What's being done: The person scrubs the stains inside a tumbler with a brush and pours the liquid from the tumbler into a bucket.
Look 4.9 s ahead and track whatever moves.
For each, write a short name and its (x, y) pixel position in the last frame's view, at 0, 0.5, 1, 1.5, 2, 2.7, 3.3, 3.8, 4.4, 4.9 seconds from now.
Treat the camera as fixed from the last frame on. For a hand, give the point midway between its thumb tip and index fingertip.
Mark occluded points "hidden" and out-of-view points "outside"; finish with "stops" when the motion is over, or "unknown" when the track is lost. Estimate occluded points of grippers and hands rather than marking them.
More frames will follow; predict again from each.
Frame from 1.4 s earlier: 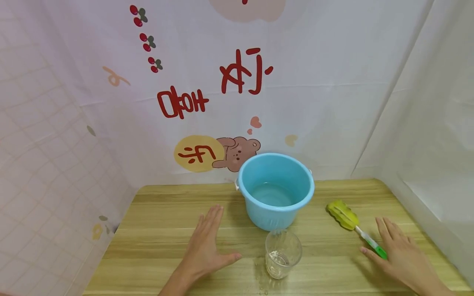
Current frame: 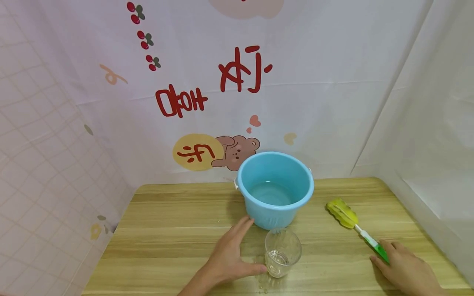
yellow sponge brush with green and white handle: (362, 233) (362, 233) (363, 232) (365, 230) (366, 230) (366, 227) (375, 222) (382, 209) (384, 197) (376, 196)
left hand: (261, 243) (271, 248) (274, 247) (277, 248) (281, 251) (284, 252) stops
right hand: (377, 252) (383, 257) (385, 258) (389, 253) (388, 249) (387, 246) (397, 243) (408, 232) (414, 221) (411, 217)

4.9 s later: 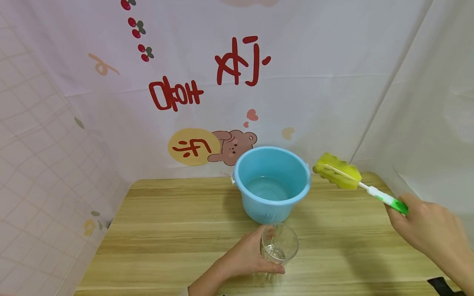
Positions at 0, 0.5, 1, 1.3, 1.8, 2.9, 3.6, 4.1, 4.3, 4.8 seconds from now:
yellow sponge brush with green and white handle: (373, 192) (366, 196) (355, 200) (348, 207) (338, 217) (325, 226) (315, 226) (304, 226) (300, 226) (295, 225)
right hand: (407, 213) (401, 216) (390, 218) (378, 220) (373, 227) (365, 224) (352, 218) (331, 212) (327, 209) (317, 206)

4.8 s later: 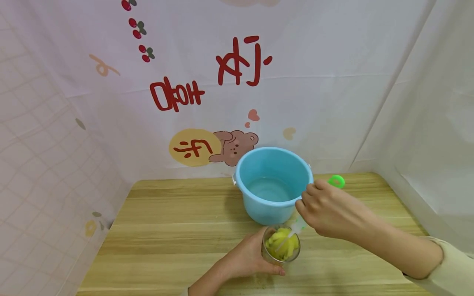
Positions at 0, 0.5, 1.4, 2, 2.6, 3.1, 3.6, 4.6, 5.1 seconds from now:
yellow sponge brush with green and white handle: (297, 227) (292, 232) (284, 247) (283, 238) (288, 237) (282, 247) (280, 247) (288, 232) (290, 235)
right hand: (320, 208) (311, 213) (290, 224) (293, 215) (305, 217) (301, 224) (290, 221) (304, 215) (309, 217)

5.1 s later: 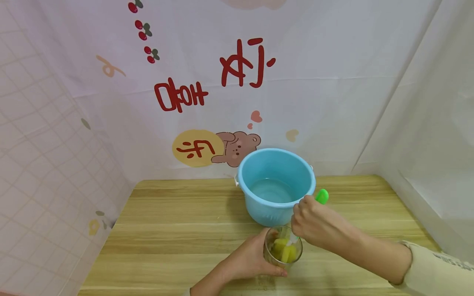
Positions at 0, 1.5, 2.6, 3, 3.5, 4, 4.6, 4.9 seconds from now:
yellow sponge brush with green and white handle: (292, 236) (292, 227) (291, 236) (284, 236) (285, 227) (292, 222) (300, 226) (301, 230)
right hand: (311, 218) (311, 212) (313, 216) (300, 215) (299, 207) (311, 205) (324, 210) (326, 214)

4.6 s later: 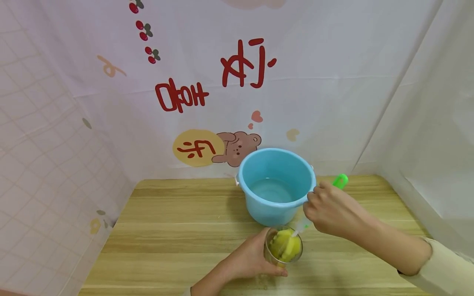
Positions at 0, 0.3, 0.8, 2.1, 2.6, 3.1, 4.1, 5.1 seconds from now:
yellow sponge brush with green and white handle: (301, 227) (301, 231) (297, 233) (290, 220) (298, 219) (304, 225) (294, 228) (294, 214)
right hand: (325, 211) (326, 215) (321, 215) (308, 201) (321, 200) (330, 206) (317, 207) (315, 193)

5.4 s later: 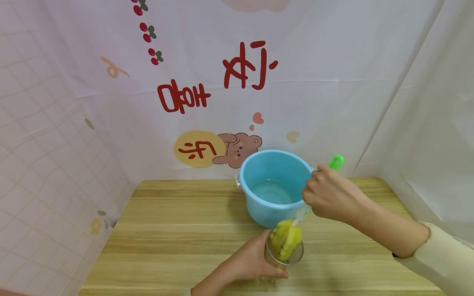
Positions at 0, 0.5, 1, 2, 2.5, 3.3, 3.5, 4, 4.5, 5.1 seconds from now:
yellow sponge brush with green and white handle: (301, 215) (309, 221) (304, 229) (301, 216) (311, 215) (313, 225) (308, 224) (304, 215) (316, 212) (334, 217)
right hand: (325, 196) (337, 204) (330, 208) (325, 193) (339, 195) (338, 202) (333, 201) (331, 193) (348, 194) (369, 204)

